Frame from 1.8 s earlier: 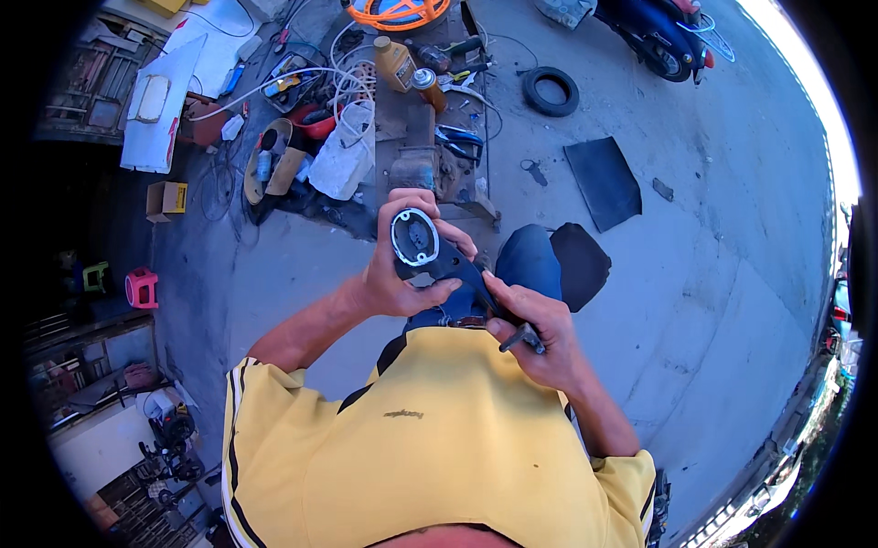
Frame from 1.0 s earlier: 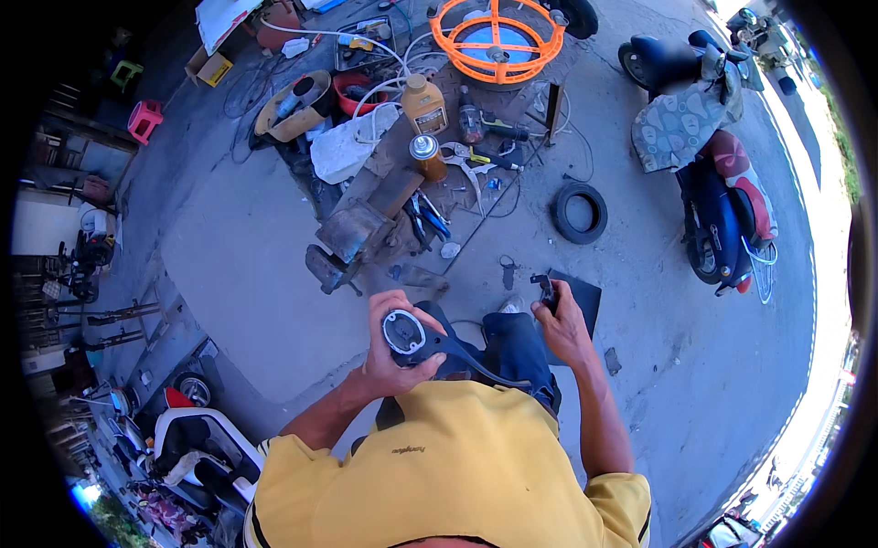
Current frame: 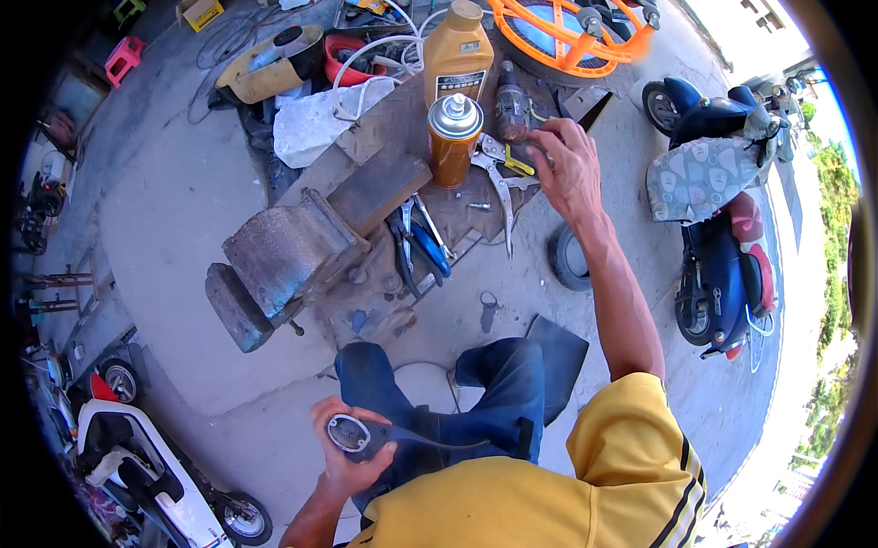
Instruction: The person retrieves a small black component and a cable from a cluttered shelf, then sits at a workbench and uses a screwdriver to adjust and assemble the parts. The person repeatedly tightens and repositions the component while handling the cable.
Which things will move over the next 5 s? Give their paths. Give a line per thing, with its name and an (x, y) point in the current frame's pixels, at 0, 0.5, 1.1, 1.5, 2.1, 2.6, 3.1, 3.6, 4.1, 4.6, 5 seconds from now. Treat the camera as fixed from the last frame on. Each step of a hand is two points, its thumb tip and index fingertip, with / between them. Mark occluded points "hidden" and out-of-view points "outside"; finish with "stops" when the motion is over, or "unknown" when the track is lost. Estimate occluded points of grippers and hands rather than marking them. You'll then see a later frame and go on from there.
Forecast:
black brake lever with master cylinder: (362, 436) (356, 432) (386, 496) (394, 496) (403, 492) (412, 491) (415, 486) (418, 482) (434, 490) (413, 464) (398, 479)
silver pivot bolt: (479, 205) (480, 238) (401, 491) hidden hidden hidden (421, 470) (423, 467) (425, 463) (427, 460) (412, 472)
left hand: (388, 444)/(345, 409) (384, 429)/(331, 415) (409, 472)/(367, 507) (411, 468)/(384, 508) (411, 474)/(394, 500) (418, 480)/(408, 508) (416, 476)/(411, 500) (418, 483)/(416, 494) (435, 487)/(426, 498) (416, 471)/(400, 460) (372, 470)/(392, 472)
right hand: (535, 152)/(532, 133) (486, 249)/(489, 238) (420, 500)/(420, 496) (431, 483)/(421, 487) (416, 472)/(430, 469) (421, 484)/(436, 480) (428, 481)/(435, 477) (424, 481)/(438, 475) (433, 488)/(430, 465) (443, 466)/(441, 452) (438, 480)/(437, 485)

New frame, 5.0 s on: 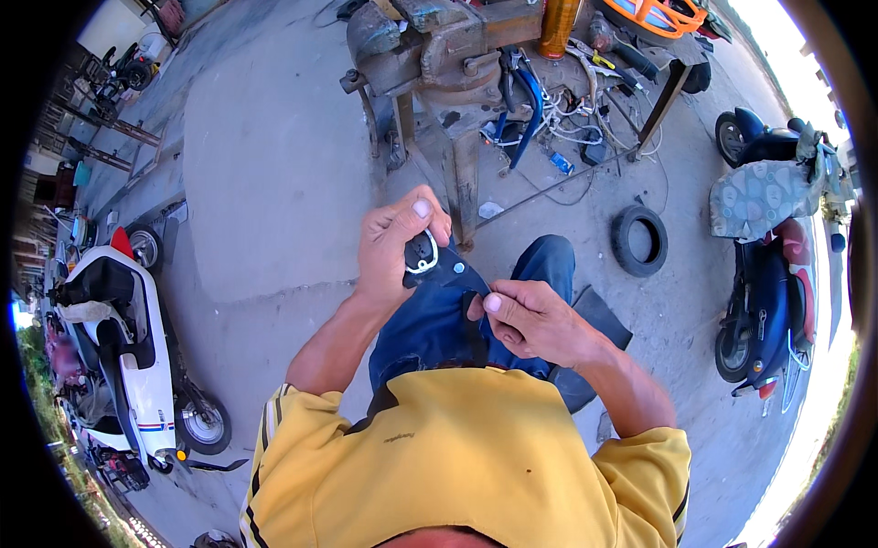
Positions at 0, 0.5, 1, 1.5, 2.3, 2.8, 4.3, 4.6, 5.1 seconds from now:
black brake lever with master cylinder: (439, 264) (418, 245) (417, 233) (422, 218) (434, 227) (436, 226) (451, 169) (454, 184) (452, 204)
silver pivot bolt: (458, 269) (436, 246) (435, 235) (439, 218) hidden hidden hidden hidden hidden
left hand: (424, 204)/(438, 242) (402, 178)/(408, 222) (396, 174)/(406, 208) (378, 162)/(398, 195) (421, 169)/(429, 184) (412, 169)/(429, 187) (463, 178)/(441, 149) (453, 209)/(461, 176) (447, 222)/(445, 194)
right hand: (487, 296)/(477, 323) (482, 296)/(464, 287) (483, 291)/(467, 271) (467, 286)/(452, 269) (501, 262)/(478, 270) (476, 275)/(462, 273) (543, 159)/(544, 145) (553, 73)/(561, 74) (541, 92)/(542, 90)

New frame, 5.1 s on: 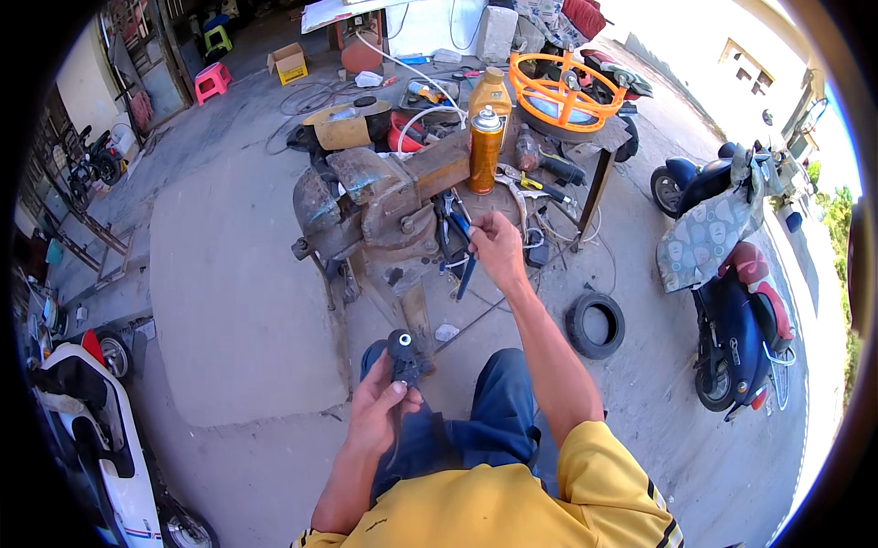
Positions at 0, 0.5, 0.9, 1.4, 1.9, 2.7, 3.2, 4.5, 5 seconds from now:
black brake lever with master cylinder: (403, 359) (424, 346) (426, 351) (428, 348) (432, 348) (437, 354) (436, 354) (429, 339) (409, 354)
small silver nut: hidden (455, 357) (439, 375) (440, 372) (444, 369) (447, 372) hidden hidden hidden
left hand: (401, 378)/(396, 349) (421, 379)/(417, 353) (424, 383)/(419, 356) (431, 388)/(419, 355) (433, 387)/(421, 356) (435, 390)/(426, 359) (433, 393)/(425, 364) (426, 380)/(419, 361) (409, 387)/(394, 364)
right hand: (472, 230)/(472, 227) (455, 366)/(453, 352) (447, 377)/(443, 362) (444, 377)/(447, 368) (448, 374)/(452, 366) (450, 374)/(451, 375) (445, 375)/(451, 379) (437, 360)/(439, 379) (468, 230)/(473, 229)

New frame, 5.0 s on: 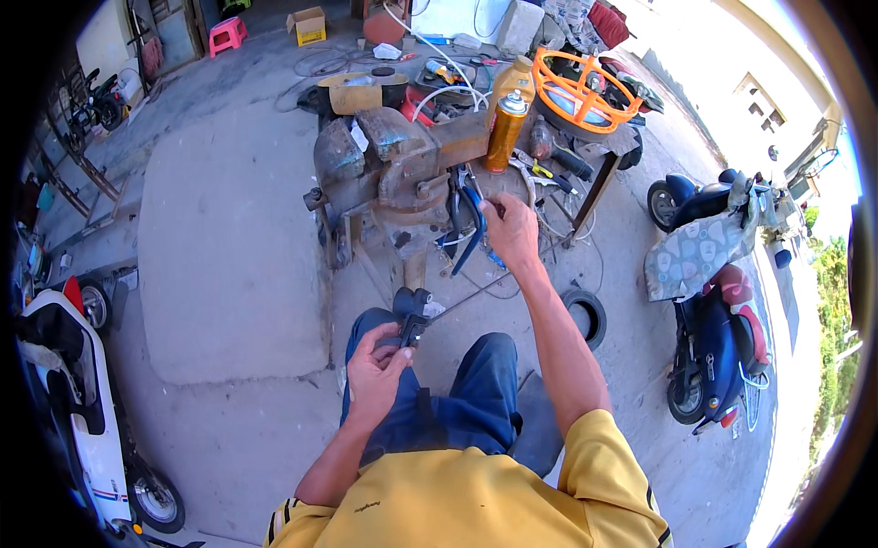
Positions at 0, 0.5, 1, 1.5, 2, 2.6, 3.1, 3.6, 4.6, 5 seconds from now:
black brake lever with master cylinder: (412, 318) (384, 332) (388, 344) (384, 348) (387, 353) (386, 330) (431, 343) stops
silver open-end wrench: hidden hidden hidden hidden (479, 176) (464, 328) (449, 387) (441, 365) (430, 373) (423, 366)
left hand: (408, 351)/(395, 326) (383, 361)/(368, 336) (387, 375)/(376, 349) (382, 379)/(373, 354) (384, 380)/(376, 355) (375, 352)/(372, 332) (421, 375)/(419, 354) (406, 374)/(409, 369) (406, 381)/(416, 372) (395, 366)/(406, 345)
right hand: (485, 206)/(489, 206) (465, 174)/(474, 170) (467, 182)/(467, 170) (469, 181)/(472, 167) (496, 157)/(503, 154) (461, 316)/(451, 316) (444, 376)/(443, 371) (447, 370)/(450, 366) (438, 379)/(461, 340) (444, 360)/(450, 337)

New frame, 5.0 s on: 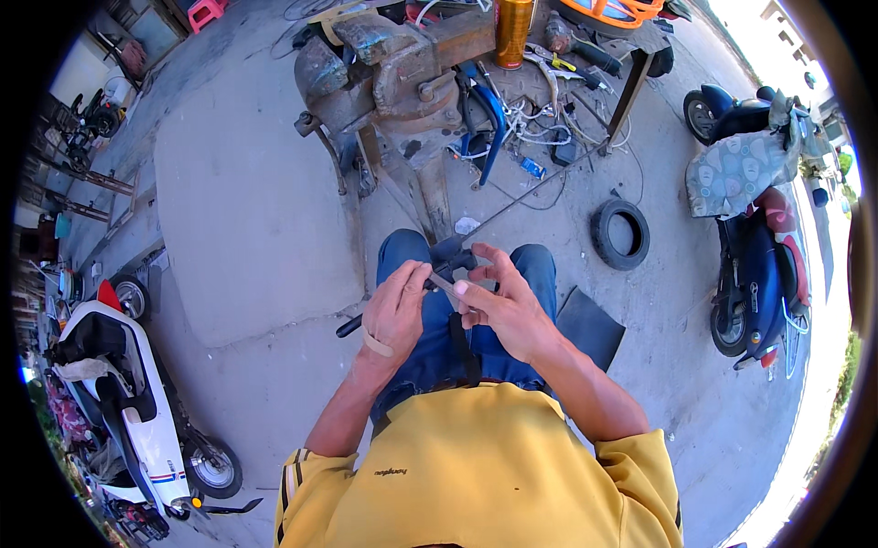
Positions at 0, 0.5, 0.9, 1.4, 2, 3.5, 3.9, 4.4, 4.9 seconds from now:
black brake lever with master cylinder: (449, 263) (423, 262) (406, 248) (399, 240) (403, 240) (416, 251) (411, 250) (422, 253) (420, 254)
silver open-end wrench: (444, 288) (385, 253) (372, 242) (369, 230) (388, 229) (427, 228) (420, 226) (433, 227) (427, 228)
silver socket wrench: hidden hidden hidden (526, 110) (439, 276) (440, 290) (438, 293) (444, 292) (445, 296)
left hand: (416, 290)/(424, 265) (405, 290)/(400, 265) (394, 279)/(384, 258) (390, 270)/(376, 249) (393, 266)/(380, 242) (401, 282)/(392, 253) (397, 281)/(388, 253) (405, 281)/(398, 251) (403, 286)/(396, 255)
right hand: (466, 278)/(474, 251) (493, 93)/(503, 92) (507, 90)/(514, 95) (520, 110)/(516, 108) (474, 297)/(471, 283) (450, 311)/(456, 312) (457, 297)/(440, 311) (461, 301)/(453, 315) (459, 296)/(445, 312)

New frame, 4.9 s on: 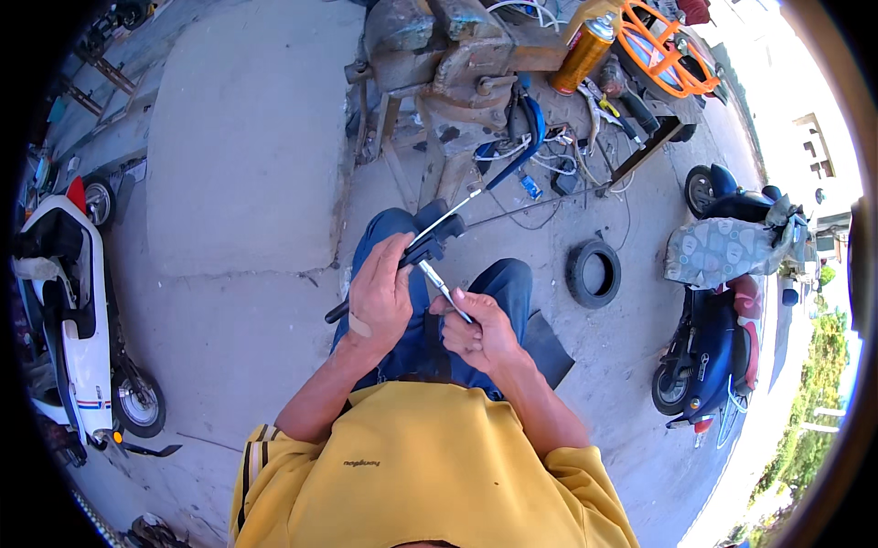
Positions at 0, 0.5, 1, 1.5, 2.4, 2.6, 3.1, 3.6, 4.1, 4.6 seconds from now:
black brake lever with master cylinder: (429, 240) (434, 228) (440, 233) (445, 247) (471, 269) (475, 268) (476, 272) (480, 242) (482, 240) (454, 274)
silver open-end wrench: (444, 216) (456, 210) (459, 211) (466, 228) (488, 257) (480, 260) (481, 270) (496, 231) hidden hidden
silver socket wrench: (442, 288) (445, 271) (445, 274) (442, 285) (516, 243) (523, 239) (516, 241) (518, 211) (489, 209) (449, 249)
left hand: (401, 267)/(406, 234) (409, 254)/(418, 221) (416, 256)/(427, 226) (416, 269)/(428, 239) (439, 288)/(455, 264) (446, 286)/(456, 259) (445, 297)/(443, 284) (453, 265)/(452, 254) (498, 244)/(503, 225) (421, 243)/(434, 243)
right hand: (456, 292)/(438, 304) (460, 285)/(459, 270) (448, 296)/(454, 289) (452, 301)/(432, 308) (498, 249)/(492, 257) (507, 246)/(496, 254) (511, 253)/(500, 261) (506, 218)/(495, 228) (463, 248)/(479, 232) (428, 295)/(458, 240)

